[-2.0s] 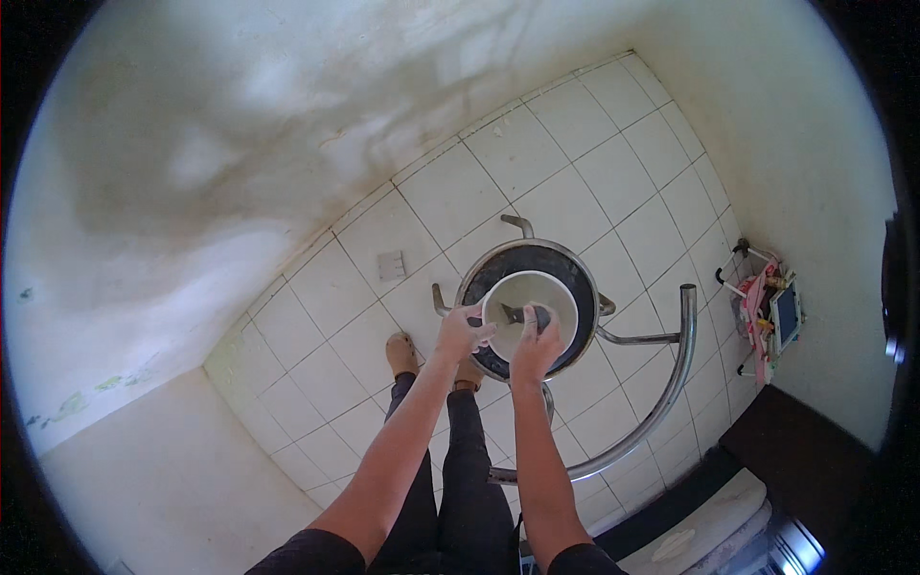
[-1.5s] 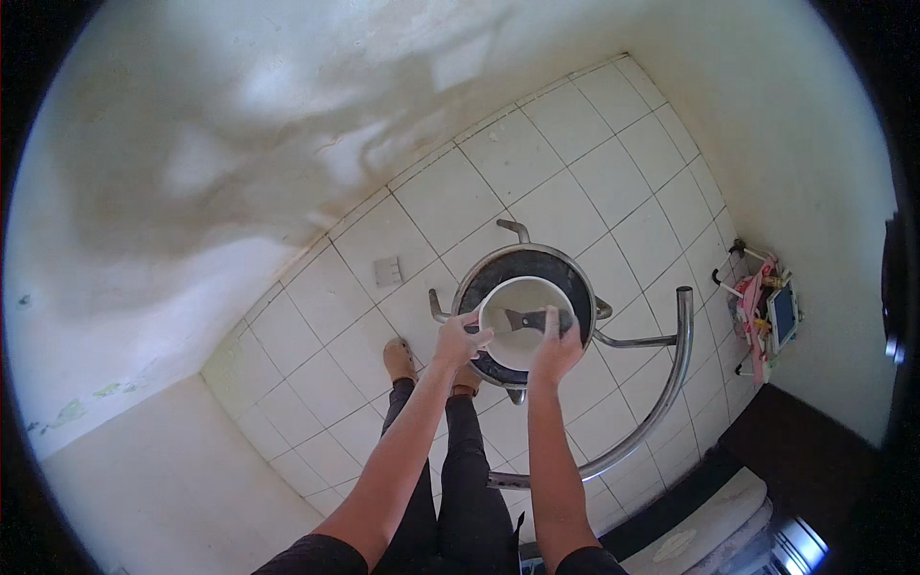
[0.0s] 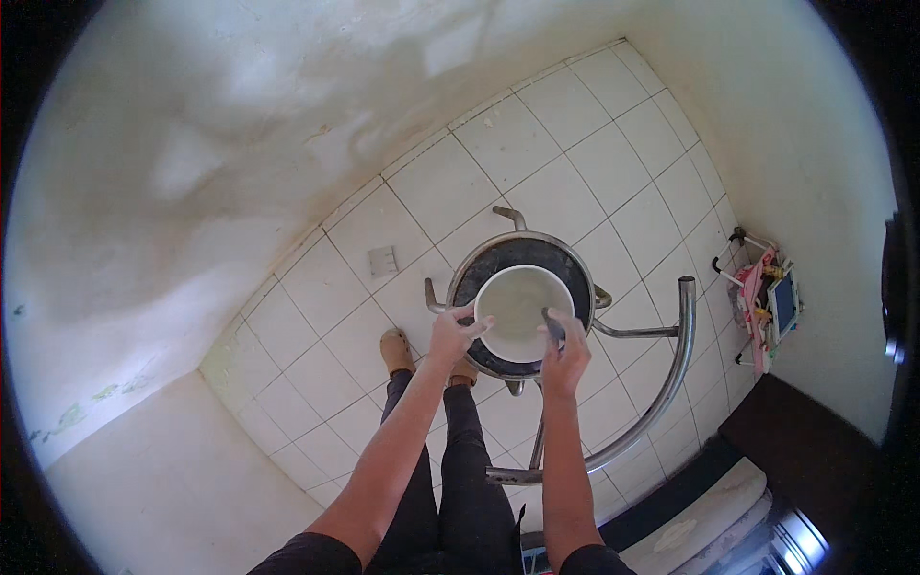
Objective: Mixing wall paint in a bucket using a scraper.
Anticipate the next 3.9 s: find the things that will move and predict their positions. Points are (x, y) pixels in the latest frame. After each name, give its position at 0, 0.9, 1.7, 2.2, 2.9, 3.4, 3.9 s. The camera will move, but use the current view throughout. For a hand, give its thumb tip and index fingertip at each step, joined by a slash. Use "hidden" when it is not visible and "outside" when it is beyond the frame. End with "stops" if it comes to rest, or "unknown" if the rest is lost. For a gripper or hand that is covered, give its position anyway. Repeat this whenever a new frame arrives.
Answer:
metal scraper with dark handle: (553, 326) (533, 307) (533, 315) (548, 334) (561, 313) (524, 332) (500, 340)
right hand: (547, 331)/(550, 314) (526, 321)/(531, 301) (533, 327)/(531, 307) (545, 335)/(555, 330) (556, 314)/(565, 306) (520, 337)/(527, 326) (498, 360)/(498, 338)

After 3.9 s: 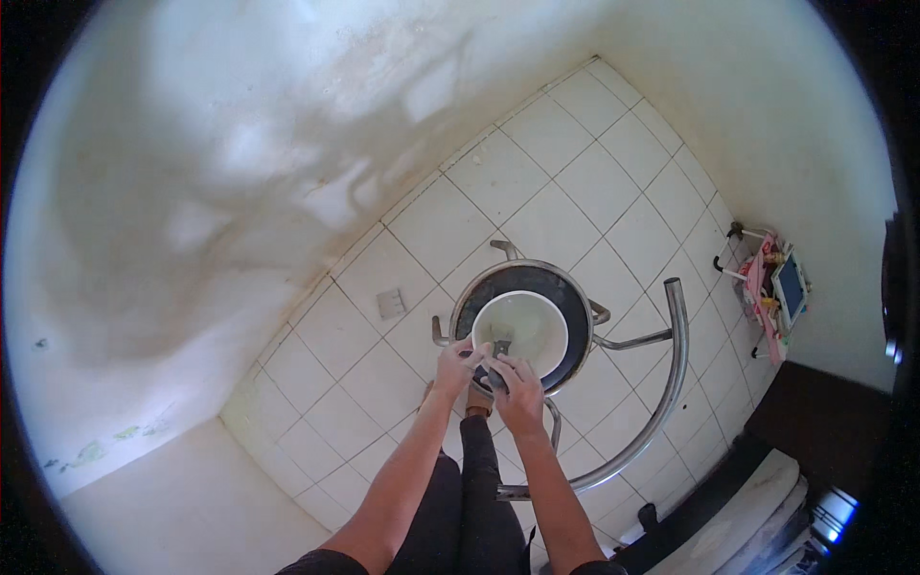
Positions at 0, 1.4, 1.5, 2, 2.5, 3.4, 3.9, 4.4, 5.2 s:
metal scraper with dark handle: (497, 361) (525, 342) (518, 352) (513, 352) (514, 361) stops
left hand: (486, 346)/(483, 340) (484, 348)/(481, 341) (484, 348)/(482, 341) (481, 346)/(476, 328) (541, 407)/(556, 388) (609, 568)/(610, 557) (636, 551)/(638, 542) (663, 540)/(658, 538) (652, 514)/(648, 511)
right hand: (499, 382)/(496, 360) (526, 367)/(523, 344) (519, 378)/(519, 354) (497, 380)/(515, 357) (550, 416)/(560, 398) (610, 573)/(619, 559) outside/(640, 570) (644, 538)/(643, 538) (639, 530)/(643, 529)

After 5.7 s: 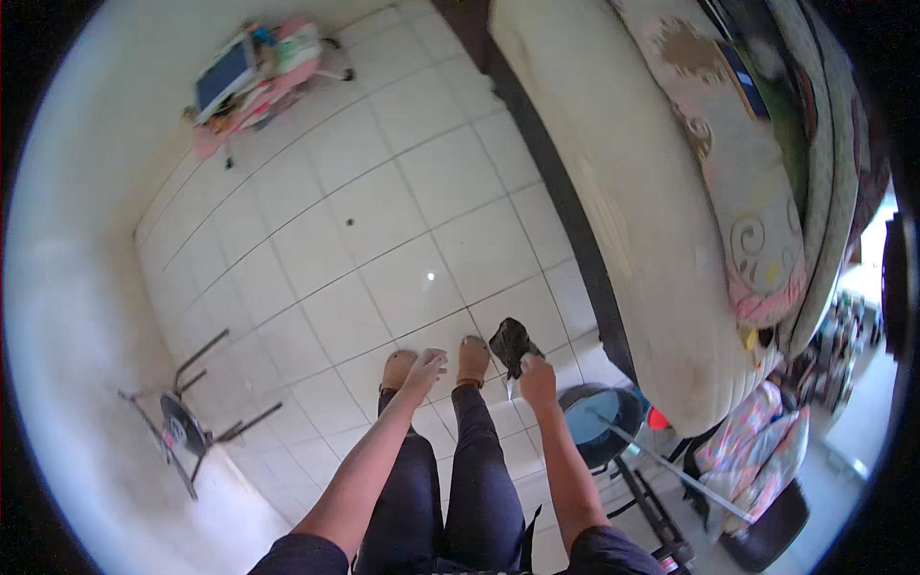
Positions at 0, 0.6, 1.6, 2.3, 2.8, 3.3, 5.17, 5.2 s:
black plastic bag of powder: (513, 345) (266, 421) (171, 512) (172, 488) (175, 492) (172, 492) (177, 460) (177, 458)
left hand: (439, 356)/(442, 351) (279, 466)/(269, 459) (177, 542)/(170, 537) (157, 521)/(153, 518) (160, 522)/(157, 519) (158, 525)/(150, 521) (175, 480)/(177, 470) (175, 480)/(178, 469)
right hand: (522, 364)/(522, 362) (269, 488)/(261, 482) (155, 515)/(143, 508) (186, 490)/(168, 479) (186, 497)/(181, 489) (175, 484)/(172, 479) (173, 488)/(170, 472) (173, 487)/(171, 471)

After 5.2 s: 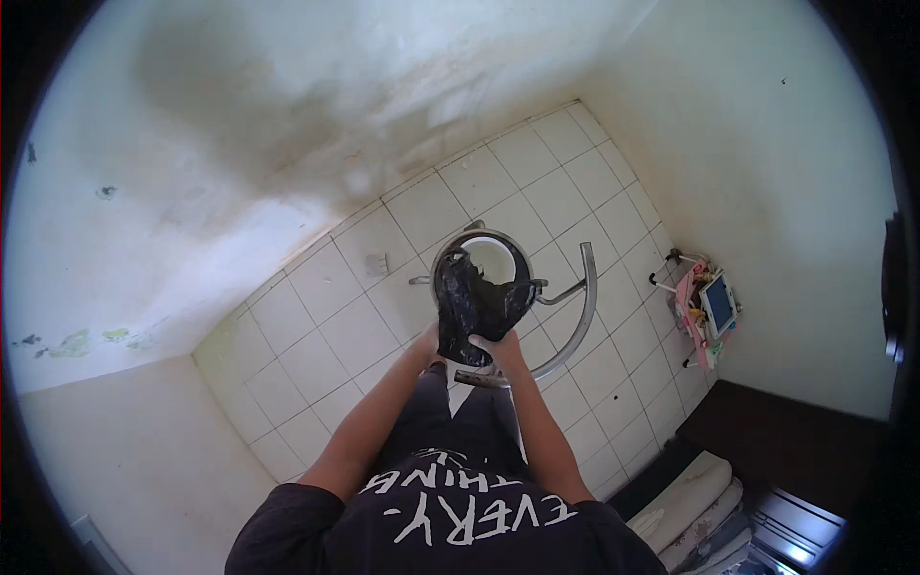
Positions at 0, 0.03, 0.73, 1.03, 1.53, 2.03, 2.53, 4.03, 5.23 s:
black plastic bag of powder: (474, 308) (475, 306) (473, 320) (454, 295) (453, 283) (446, 289) (444, 299) (459, 314) (465, 320)
left hand: (452, 314)/(465, 314) (453, 315)/(465, 315) (431, 305)/(455, 297) (427, 295)/(455, 285) (419, 270)/(450, 261) (408, 273)/(439, 266) (415, 289)/(439, 285) (424, 284)/(454, 284) (441, 297)/(465, 295)
right hand: (468, 339)/(478, 319) (468, 338)/(479, 320) (476, 339)/(488, 320) (468, 327)/(480, 305) (482, 298)/(474, 286) (481, 291)/(476, 270) (452, 311)/(446, 319) (467, 308)/(459, 295) (467, 330)/(469, 310)

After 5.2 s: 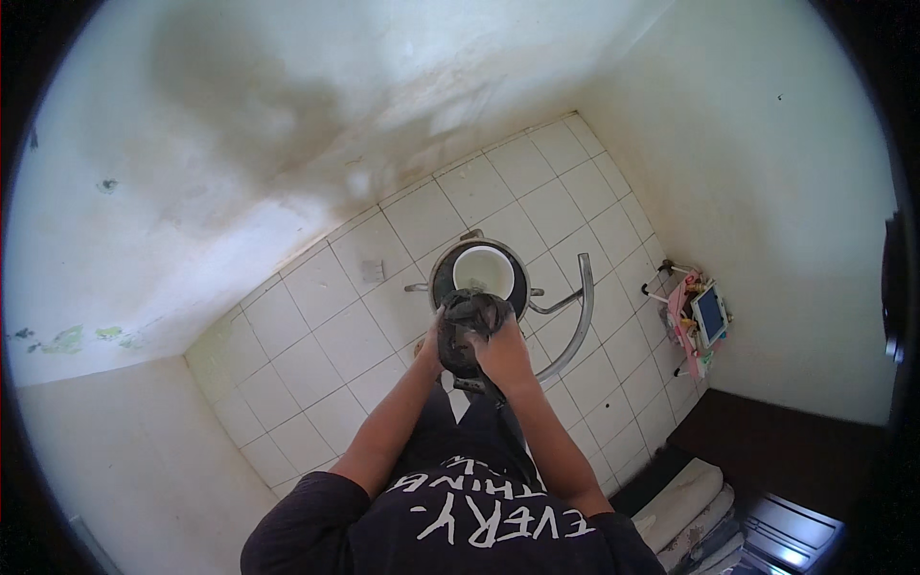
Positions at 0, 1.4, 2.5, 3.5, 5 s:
black plastic bag of powder: (470, 328) (471, 311) (455, 300) stops
left hand: (445, 304)/(469, 303) (439, 291)/(458, 290) (422, 279)/(425, 290) (433, 273)/(439, 282) (433, 273)/(442, 277)
right hand: (474, 338)/(477, 319) (495, 299)/(492, 294) (471, 300)/(468, 292) (474, 302)/(470, 289) (483, 295)/(474, 287)

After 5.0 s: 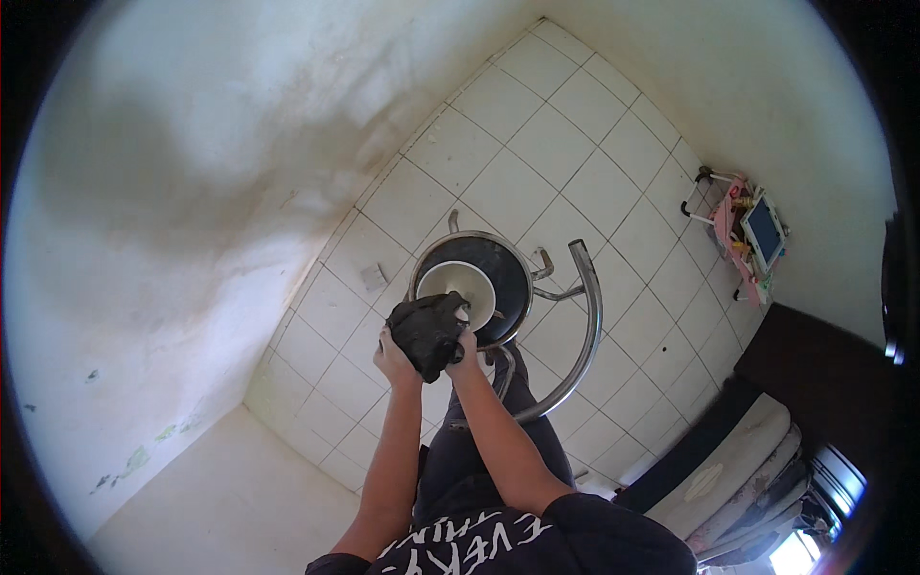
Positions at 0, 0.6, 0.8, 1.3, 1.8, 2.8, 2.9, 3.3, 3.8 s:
black plastic bag of powder: (427, 333) (434, 344) (448, 344) (457, 346) (442, 346) (426, 331) stops
left hand: (384, 326)/(400, 320) (400, 340)/(410, 341) (417, 343)/(422, 337) (433, 358)/(444, 334) (411, 359)/(419, 348) (399, 331)/(411, 322) stops
right hand: (456, 322)/(446, 311) (466, 325)/(451, 315) (469, 331)/(453, 321) (477, 322)/(462, 314) (471, 325)/(468, 319) (458, 313)/(479, 305) (455, 313)/(476, 302) (455, 318)/(473, 309) (452, 317)/(477, 312)

